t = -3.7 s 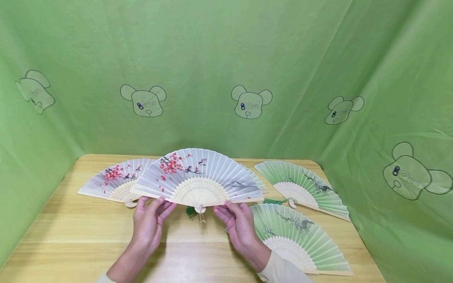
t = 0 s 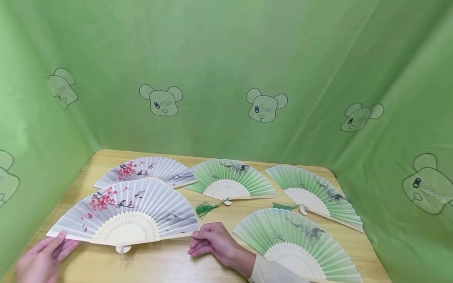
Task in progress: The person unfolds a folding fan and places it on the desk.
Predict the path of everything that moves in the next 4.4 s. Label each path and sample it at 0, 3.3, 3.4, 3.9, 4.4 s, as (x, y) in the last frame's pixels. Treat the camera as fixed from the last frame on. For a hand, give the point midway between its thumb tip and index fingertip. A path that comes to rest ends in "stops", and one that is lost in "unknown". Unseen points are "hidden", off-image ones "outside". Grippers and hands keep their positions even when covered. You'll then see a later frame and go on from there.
white folding fan with red blossoms: (126, 211) (139, 236) (138, 235) (139, 236) hidden
right hand: (204, 236) (217, 256) stops

